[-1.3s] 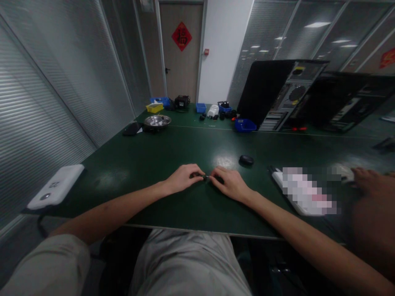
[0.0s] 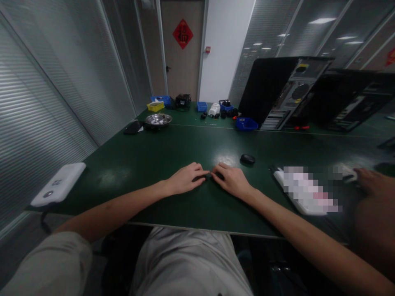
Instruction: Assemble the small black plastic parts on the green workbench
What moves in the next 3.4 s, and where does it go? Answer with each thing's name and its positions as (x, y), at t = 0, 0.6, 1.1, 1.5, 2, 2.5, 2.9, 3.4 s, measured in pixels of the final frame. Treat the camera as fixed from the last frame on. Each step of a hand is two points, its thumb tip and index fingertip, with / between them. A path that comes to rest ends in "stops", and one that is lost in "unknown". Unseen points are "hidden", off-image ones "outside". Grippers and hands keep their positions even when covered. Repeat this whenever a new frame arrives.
small black plastic part: (205, 178) (191, 169) (195, 175) (191, 172) stops
thin metal-tipped hand tool: (214, 173) (215, 172) (210, 175) (206, 176) (209, 172) stops
left hand: (205, 180)/(212, 174) (190, 170)/(195, 169) (194, 177)/(199, 175) (190, 172)/(194, 170) (190, 170)/(195, 173) (195, 170)/(196, 170) (187, 166)/(191, 168) (188, 173)/(194, 170)

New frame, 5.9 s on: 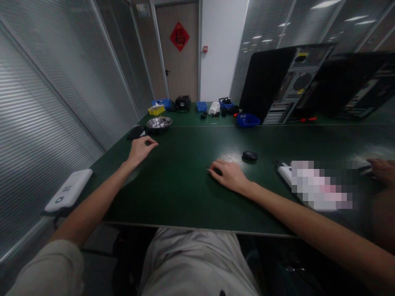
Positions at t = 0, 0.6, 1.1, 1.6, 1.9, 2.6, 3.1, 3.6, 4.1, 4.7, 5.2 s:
small black plastic part: (156, 146) (204, 173) (205, 174) (204, 174) (205, 174) (205, 175) (205, 176) (206, 177) (207, 176) (155, 157) (129, 147)
left hand: (157, 145)/(156, 144) (202, 176)/(204, 171) (202, 175)/(205, 173) (201, 174)/(205, 172) (202, 174)/(205, 173) (203, 176)/(206, 174) (204, 178)/(207, 175) (203, 179)/(211, 174) (205, 178)/(211, 176) unknown

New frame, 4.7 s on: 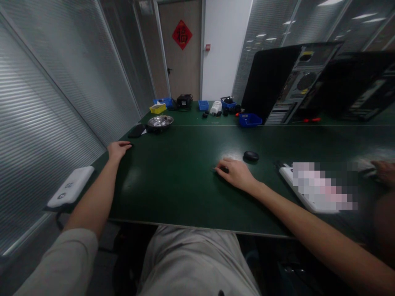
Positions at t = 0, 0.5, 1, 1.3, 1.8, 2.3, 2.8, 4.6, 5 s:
small black plastic part: (157, 156) (130, 146) hidden hidden hidden hidden hidden hidden hidden

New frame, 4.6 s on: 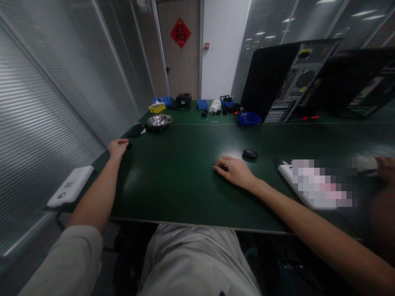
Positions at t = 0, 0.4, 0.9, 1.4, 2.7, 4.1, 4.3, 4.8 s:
small black plastic part: hidden (155, 145) (201, 172) (203, 173) (204, 174) (204, 174) stops
thin metal-tipped hand tool: (217, 166) (217, 166) (214, 169) (212, 173) (211, 171) (213, 170) stops
right hand: (216, 168)/(218, 169) (216, 168)/(218, 169) (214, 171)/(215, 172) (211, 175)/(212, 175) (210, 173)/(211, 174) (211, 173)/(212, 172) (213, 172)/(214, 172) (215, 170)/(216, 170)

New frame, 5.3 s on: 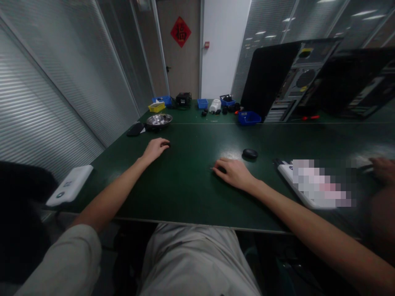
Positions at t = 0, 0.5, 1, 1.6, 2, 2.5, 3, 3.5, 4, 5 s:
small black plastic part: (167, 146) (141, 140) hidden hidden hidden hidden hidden hidden hidden hidden
small black plastic part: hidden hidden hidden (147, 142) (203, 170) (205, 172) stops
left hand: (168, 147)/(170, 143) (141, 141)/(141, 139) (139, 141)/(140, 140) (148, 142)/(148, 142) (199, 170)/(199, 169) (203, 175)/(205, 171) (203, 176)/(205, 173) (203, 176)/(207, 172) (203, 177)/(210, 170) (203, 175)/(210, 172)

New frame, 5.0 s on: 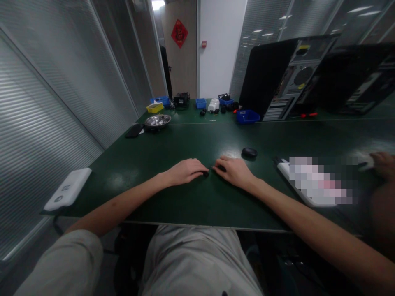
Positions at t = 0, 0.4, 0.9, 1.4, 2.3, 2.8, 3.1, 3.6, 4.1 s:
small black plastic part: (206, 173) (163, 145) (135, 143) hidden hidden hidden hidden hidden hidden
small black plastic part: hidden hidden hidden hidden hidden hidden (135, 145) (165, 142) (204, 172)
left hand: (202, 175)/(210, 172) (162, 148)/(165, 144) (134, 143)/(133, 140) (134, 143)/(134, 142) (132, 144)/(134, 143) unknown

